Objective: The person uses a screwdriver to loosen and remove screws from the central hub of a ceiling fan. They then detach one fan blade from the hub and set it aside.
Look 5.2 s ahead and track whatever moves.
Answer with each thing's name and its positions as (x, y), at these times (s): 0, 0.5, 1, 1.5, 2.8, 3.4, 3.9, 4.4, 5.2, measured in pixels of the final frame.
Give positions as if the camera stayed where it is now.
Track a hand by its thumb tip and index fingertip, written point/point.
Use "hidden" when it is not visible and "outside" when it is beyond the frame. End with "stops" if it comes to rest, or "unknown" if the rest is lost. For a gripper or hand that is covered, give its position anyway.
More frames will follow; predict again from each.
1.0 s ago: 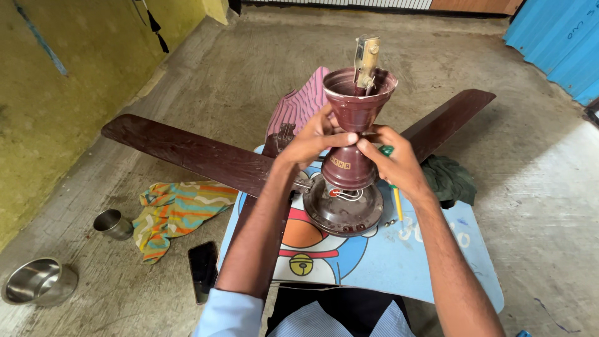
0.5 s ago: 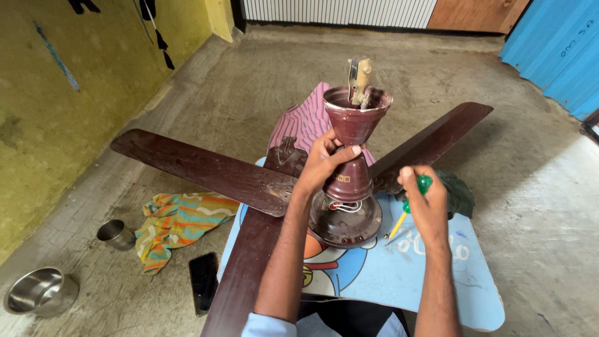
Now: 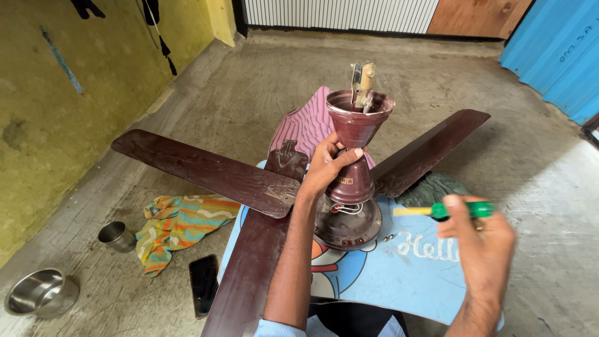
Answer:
screwdriver with green handle and yellow shaft: (432, 212) (446, 190) (443, 190) (441, 187) (440, 187) (443, 188) (445, 183) (443, 183) (446, 168)
right hand: (452, 199)/(450, 203) (492, 201)/(494, 208) (490, 201)/(492, 208) (490, 196)/(488, 204) (489, 191)/(486, 203) (493, 188)/(490, 202) (478, 189)/(493, 187) (474, 193)/(487, 202) (480, 175)/(490, 165)

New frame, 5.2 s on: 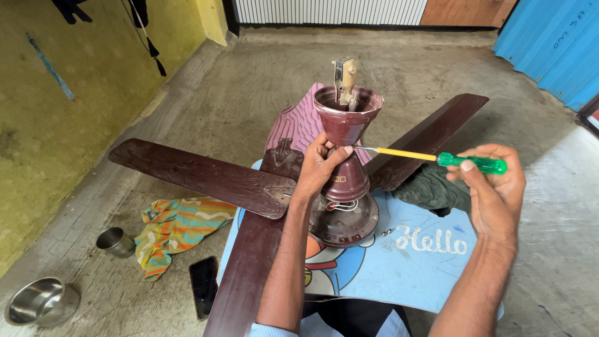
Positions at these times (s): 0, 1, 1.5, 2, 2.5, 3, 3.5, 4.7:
right hand: (469, 163)/(478, 152) (469, 161)/(494, 143) (475, 156)/(481, 142) (517, 150)/(497, 166) (531, 154)/(497, 161) (523, 164)/(500, 155) (533, 143)/(509, 170) (489, 174)/(497, 170)

